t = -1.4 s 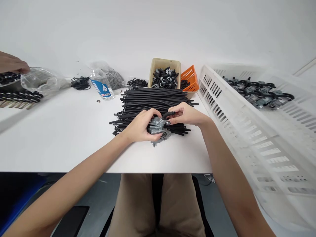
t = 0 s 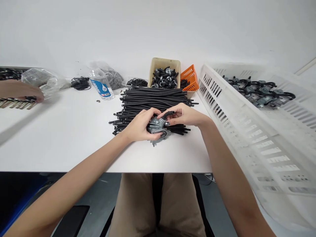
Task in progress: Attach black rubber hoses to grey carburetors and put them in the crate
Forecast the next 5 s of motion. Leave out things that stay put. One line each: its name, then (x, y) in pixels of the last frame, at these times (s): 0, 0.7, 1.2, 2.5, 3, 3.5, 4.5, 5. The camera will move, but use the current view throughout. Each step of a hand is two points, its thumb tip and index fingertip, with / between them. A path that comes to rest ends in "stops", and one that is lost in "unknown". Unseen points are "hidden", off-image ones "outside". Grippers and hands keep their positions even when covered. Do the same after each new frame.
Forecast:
short black rubber hose: (168, 115) (163, 112) (162, 113) (165, 113) (165, 113) (165, 113) (173, 102) (166, 101)
left hand: (161, 134)/(160, 118) (159, 132)/(158, 116) (159, 133)/(157, 117) (159, 130)/(160, 112) (159, 131)/(161, 112) (159, 131)/(160, 113) (157, 129)/(161, 107) (148, 117)/(166, 114)
right hand: (164, 126)/(158, 122) (158, 124)/(162, 121) (156, 126)/(161, 120) (162, 118)/(163, 117) (160, 119)/(167, 117) (161, 119)/(163, 117) (158, 114)/(160, 115) (178, 93)/(167, 98)

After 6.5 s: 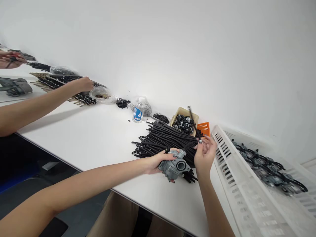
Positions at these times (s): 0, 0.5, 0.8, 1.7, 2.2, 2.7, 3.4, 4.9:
grey carburetor: (174, 167) (166, 142) (161, 134) (162, 136) (165, 138) (165, 138) (164, 137) (169, 145)
short black rubber hose: (188, 145) (170, 121) (162, 114) (164, 115) (168, 118) (167, 118) (165, 117) (175, 125)
long black rubber hose: (194, 124) (239, 149) (217, 151) (198, 158) (209, 170) (212, 169) (205, 178) hidden
left hand: (177, 157)/(182, 154) (167, 134)/(168, 132) (163, 128)/(161, 125) (164, 130)/(161, 126) (167, 133)/(164, 126) (167, 133)/(163, 125) (166, 132)/(161, 129) (164, 131)/(173, 132)
right hand: (199, 142)/(203, 136) (214, 143)/(216, 142) (208, 141)/(206, 147) (170, 148)/(169, 151) (172, 147)/(173, 152) (174, 148)/(175, 162) (172, 149)/(172, 162) (173, 153)/(177, 136)

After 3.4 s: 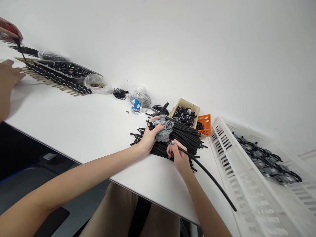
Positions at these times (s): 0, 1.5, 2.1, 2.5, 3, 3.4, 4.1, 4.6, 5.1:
grey carburetor: (163, 128) (168, 137) (167, 143) (169, 137) (161, 124) (162, 124) (163, 126) (164, 128) (167, 135)
short black rubber hose: (165, 107) (176, 117) (176, 124) (179, 115) (169, 108) (170, 109) (171, 109) (172, 110) (176, 118)
long black rubber hose: (205, 170) hidden (158, 114) (161, 141) (164, 132) (167, 131) (168, 132) (171, 137) (170, 136)
left hand: (166, 124)/(161, 120) (164, 122)/(173, 123) (163, 124)/(172, 134) (166, 128)/(172, 125) (162, 124)/(159, 114) (162, 124)/(160, 114) (164, 125)/(161, 116) (165, 125)/(163, 117) (167, 129)/(169, 123)
right hand: (172, 142)/(172, 154) (173, 145)/(178, 127) (170, 156)/(174, 132) (176, 141)/(178, 129) (167, 144)/(165, 142) (171, 142)/(170, 141) (175, 142)/(173, 139) (174, 142)/(174, 138) (172, 140)/(177, 130)

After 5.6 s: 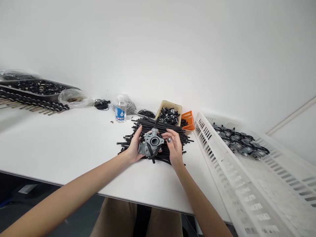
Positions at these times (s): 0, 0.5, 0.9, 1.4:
grey carburetor: (152, 143) (151, 138) (227, 86) (261, 133)
short black rubber hose: (157, 122) (159, 124) (281, 63) (246, 122)
long black rubber hose: (150, 151) (151, 134) (233, 90) hidden
left hand: (144, 125)/(160, 132) (146, 128)/(148, 123) (151, 132)/(152, 123) (156, 139)/(159, 130)
right hand: (168, 138)/(167, 130) (150, 150)/(161, 129) (220, 93)/(248, 84) (259, 139)/(257, 126)

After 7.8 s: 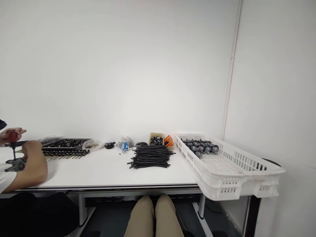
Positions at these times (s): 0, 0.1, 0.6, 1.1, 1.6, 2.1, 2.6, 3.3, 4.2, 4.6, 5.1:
grey carburetor: (17, 164) (17, 164) (17, 164) (17, 164) (17, 164) (17, 164) (17, 164) (112, 175) (159, 167) stops
short black rubber hose: hidden hidden hidden hidden (159, 141) (165, 139) (173, 150) (176, 164) (171, 161) (169, 159) (165, 159)

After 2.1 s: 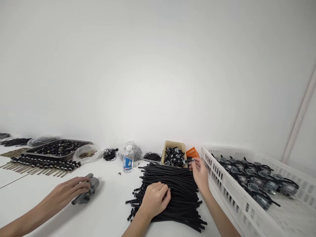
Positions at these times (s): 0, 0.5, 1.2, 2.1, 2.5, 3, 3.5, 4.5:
grey carburetor: (87, 189) (87, 189) (96, 233) outside outside outside outside outside
short black rubber hose: (191, 160) (208, 184) (225, 231) (218, 230) (214, 227) (204, 226) (198, 228) (199, 228)
left hand: (167, 189)/(165, 198) (126, 206)/(126, 212) (102, 216)/(93, 232) outside/(183, 208) outside/(184, 208) outside/(185, 208) outside/(184, 208) outside/(185, 211)
right hand: (193, 160)/(191, 160) (212, 184)/(210, 182) (232, 233)/(229, 228) (228, 231)/(219, 220) (216, 227)/(206, 216) outside/(204, 211) outside/(194, 219) outside/(194, 221)

